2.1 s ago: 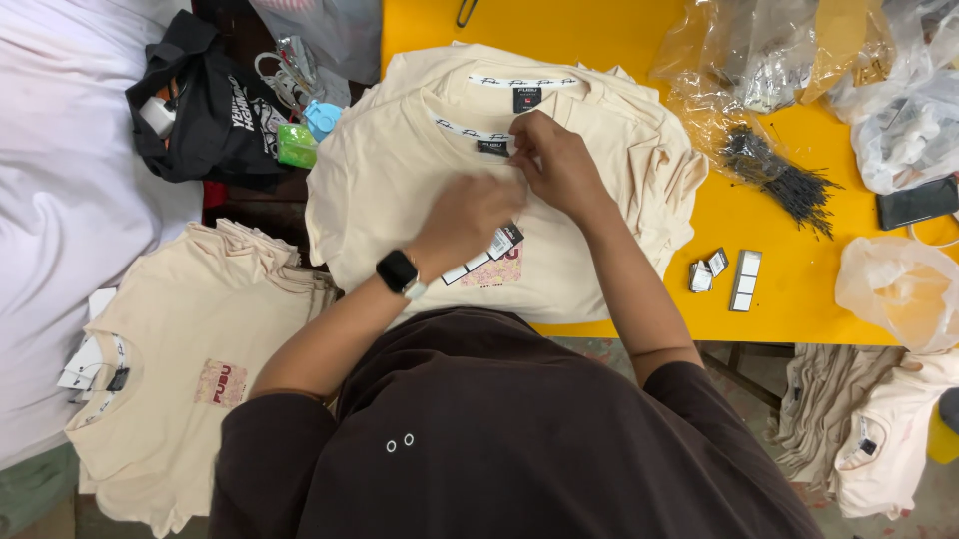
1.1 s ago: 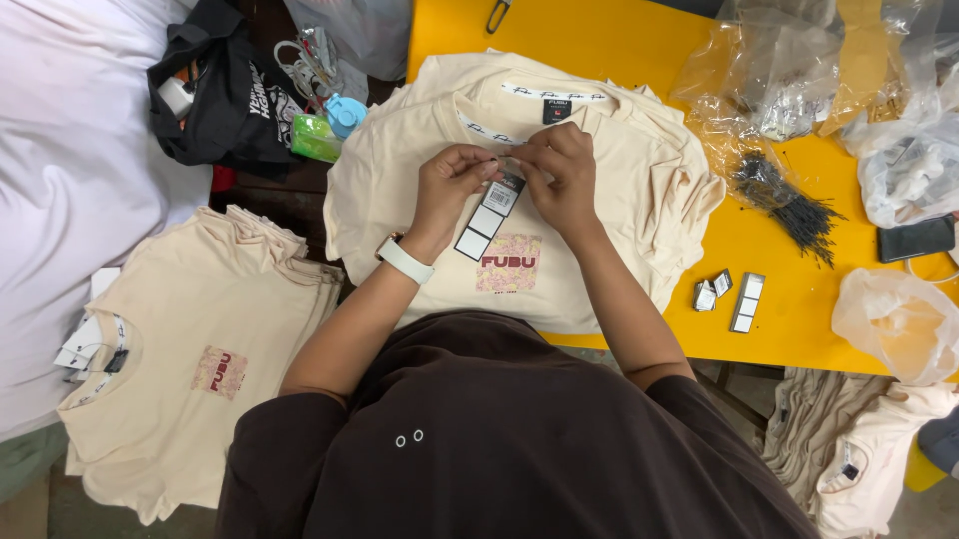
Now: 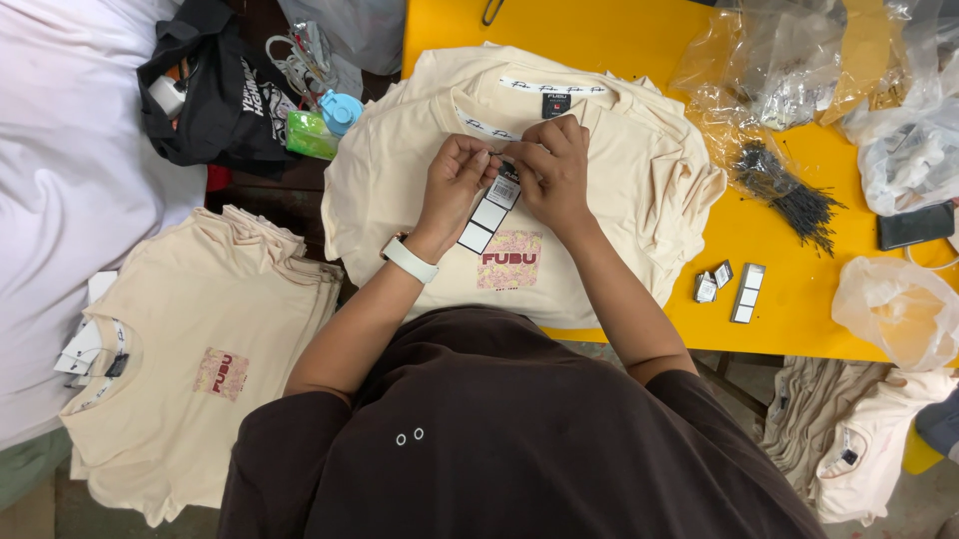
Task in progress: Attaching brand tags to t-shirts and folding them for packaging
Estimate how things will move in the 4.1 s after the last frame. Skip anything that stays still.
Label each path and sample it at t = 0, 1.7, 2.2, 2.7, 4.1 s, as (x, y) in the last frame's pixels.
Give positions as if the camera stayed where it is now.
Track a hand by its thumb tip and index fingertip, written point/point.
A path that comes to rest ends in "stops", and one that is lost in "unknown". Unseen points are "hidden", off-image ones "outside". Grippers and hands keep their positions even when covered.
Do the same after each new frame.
cream FUBU t-shirt: (512, 225) (530, 256) (522, 389) outside (440, 497)
long black and white hang tag with string: (490, 213) (512, 214) hidden hidden hidden
left hand: (484, 154)/(489, 149) (331, 242)/(330, 271) unknown
right hand: (515, 150)/(507, 155) (688, 264)/(688, 260) unknown

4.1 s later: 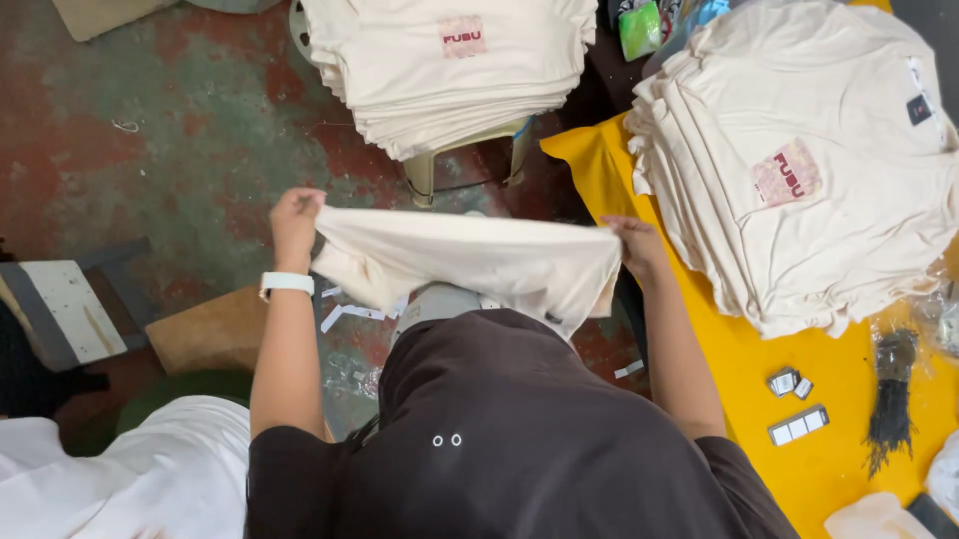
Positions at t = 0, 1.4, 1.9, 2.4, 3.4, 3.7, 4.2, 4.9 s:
cream FUBU t-shirt: (472, 262) hidden (449, 48) (531, 21) (458, 62) outside (452, 34) outside
right hand: (608, 224)/(605, 213) (480, 116)/(463, 131) (532, 129)/(531, 136) outside outside outside (557, 168)/(567, 156) (765, 284)/(781, 305)

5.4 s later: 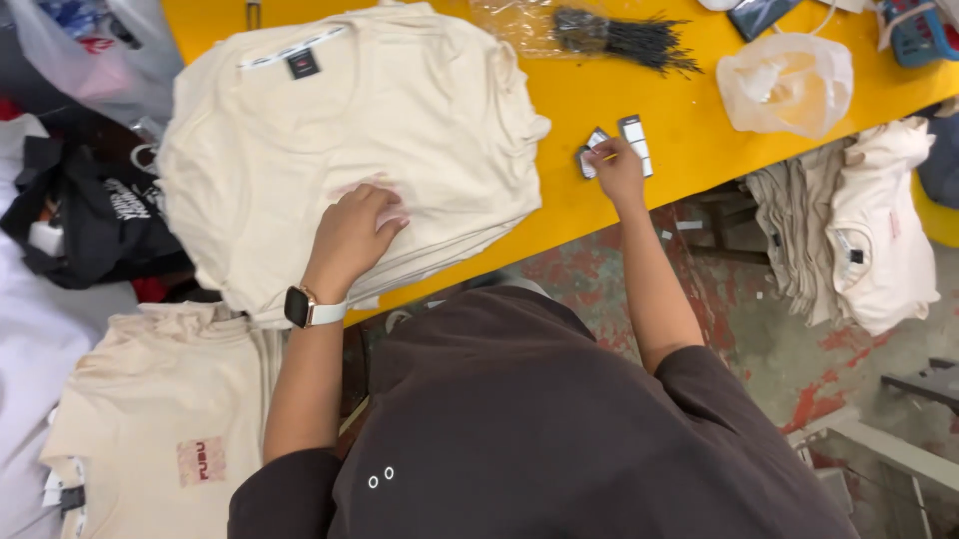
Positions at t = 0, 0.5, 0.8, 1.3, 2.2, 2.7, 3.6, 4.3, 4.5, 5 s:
translucent plastic bag: (785, 85) (785, 85) (785, 85) (765, 96) (736, 96) (760, 97) outside outside outside hidden
stack of small barcode tags: hidden hidden hidden hidden hidden hidden (810, 14) outside (707, 34) (570, 190)
left hand: (399, 227)/(399, 207) (562, 195)/(559, 190) (578, 190)/(574, 185) (568, 185)/(563, 184) (578, 187)/(574, 187) (663, 155)/(654, 113) outside outside (695, 33)/(676, 47) (577, 188)/(558, 196)
right hand: (585, 155)/(596, 148) (597, 137)/(603, 126) (628, 130)/(634, 111) (756, 99)/(754, 94) (746, 82)/(773, 67) (727, 94)/(731, 77) (812, 22)/outside outside (704, 50)/(725, 35) (608, 153)/(599, 132)

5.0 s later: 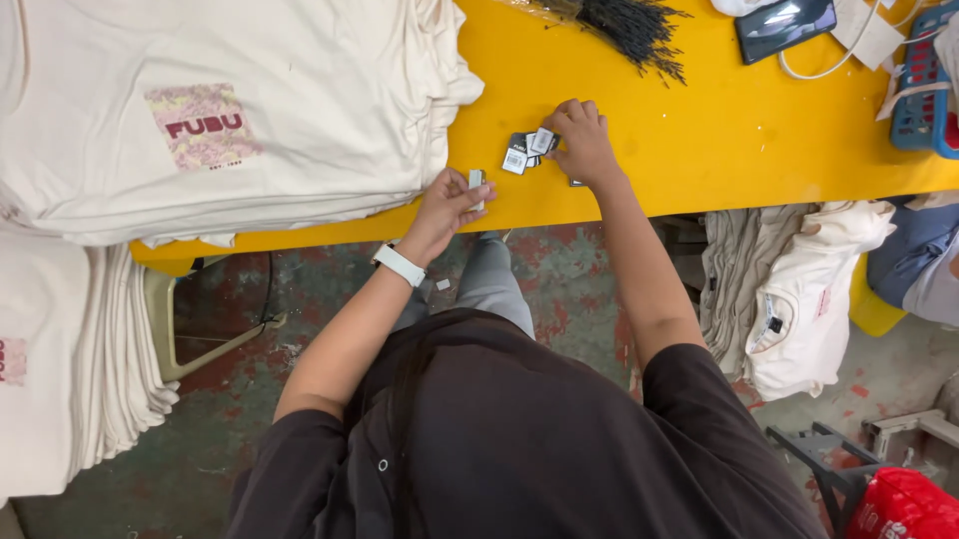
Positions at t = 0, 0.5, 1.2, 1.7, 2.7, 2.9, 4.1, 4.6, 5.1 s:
long black and white hang tag: (585, 149) (585, 149) (585, 149) (585, 149) (585, 149) (585, 149) (588, 150) (541, 148) (511, 149)
loose small barcode tags: (529, 148) (518, 156) (499, 203) (469, 199) (513, 147) (512, 133) stops
stack of small barcode tags: (477, 189) (477, 200) (481, 205) (457, 205) (514, 147) (512, 133) stops
small barcode tag: hidden hidden hidden hidden hidden hidden (541, 154) (550, 126) (523, 130)
left hand: (484, 189)/(462, 192) (486, 201)/(462, 204) (484, 206)/(480, 201) (463, 210)/(455, 197) (479, 163)/(481, 171) (479, 177)/(472, 185) (541, 151)/(534, 150) (550, 127)/(542, 107) (518, 131)/(516, 118)
right hand: (549, 155)/(544, 128) (536, 148)/(511, 129) (497, 222)/(506, 170) (466, 219)/(471, 174) (506, 167)/(515, 151) (516, 155)/(516, 132) (590, 131)/(596, 110) (623, 19)/(621, 18) outside

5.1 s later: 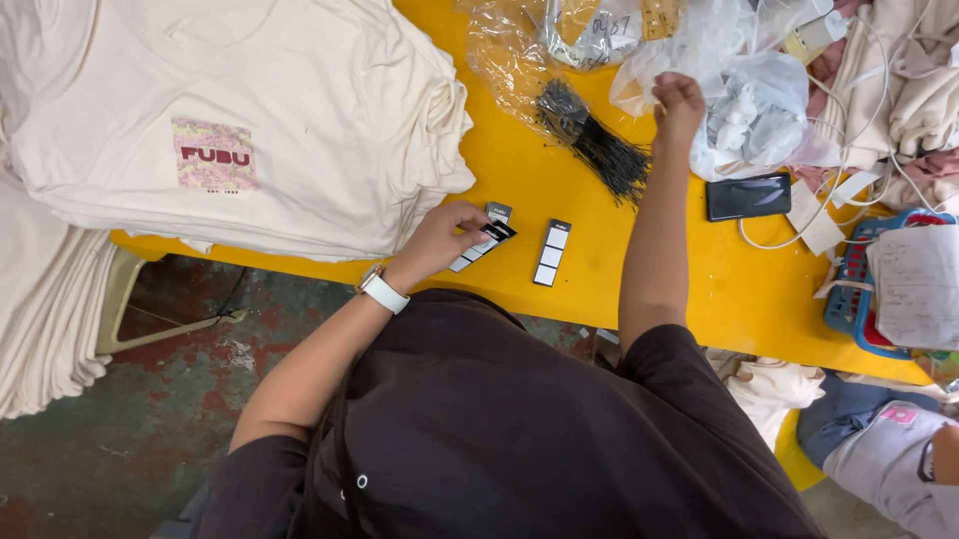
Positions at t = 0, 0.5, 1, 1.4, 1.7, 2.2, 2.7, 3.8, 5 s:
long black and white hang tag: (479, 247) (388, 221) (264, 186) (179, 119) (162, 106) (134, 106) (156, 97) (173, 104) (222, 94)
small barcode tag: (493, 235) (402, 213) (275, 184) (183, 97) (164, 78) (132, 73) (148, 67) (158, 71) (235, 79)
thin black tag string: hidden hidden (324, 147) (255, 102) (127, 68) (144, 106) (115, 64) (125, 64) (258, 31)
left hand: (488, 235)/(490, 223) (481, 212)/(487, 209) (230, 182)/(241, 181) (158, 94)/(145, 53) (131, 66)/(115, 34) (110, 70)/(98, 47) (133, 74)/(113, 50) (149, 75)/(129, 45) outside
right hand: (654, 89)/(666, 78) (495, 194)/(495, 193) (397, 134)/(396, 135) (243, 40)/(242, 21) (116, 57)/(114, 57) (89, 56)/(87, 58) (110, 55)/(110, 57) (119, 51)/(123, 56) outside

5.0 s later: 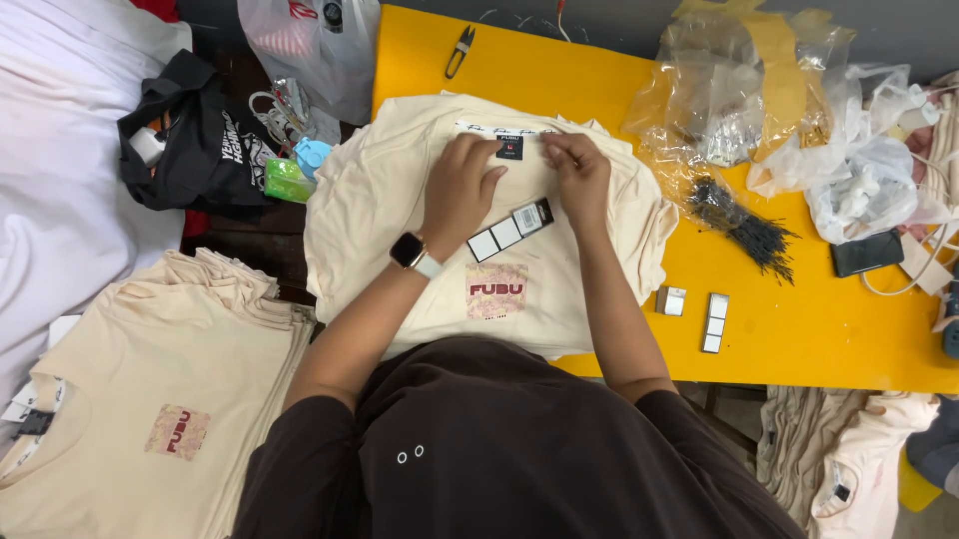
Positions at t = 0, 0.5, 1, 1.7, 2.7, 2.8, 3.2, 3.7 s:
long black and white hang tag: (509, 231) (509, 231) (509, 231) (517, 196) (479, 211) (477, 212) (478, 222) (485, 217)
small barcode tag: (530, 219) (530, 219) (530, 219) hidden (486, 185) (485, 186) (489, 198) (496, 196)
thin black tag string: (545, 177) (543, 197) (548, 203) (520, 170) (487, 151) (486, 152) (493, 162) hidden
left hand: (501, 165)/(500, 148) (512, 143)/(505, 146) (522, 183)/(520, 188) (532, 225)/(536, 226) (489, 157)/(485, 153) (491, 160)/(485, 154) (488, 161)/(483, 163) (312, 303)/(313, 314)
right hand: (550, 144)/(545, 137) (538, 149)/(542, 152) (531, 165)/(538, 131) (494, 140)/(493, 127) (493, 142)/(488, 146) (492, 142)/(489, 147) (503, 157)/(500, 160) (689, 253)/(690, 274)

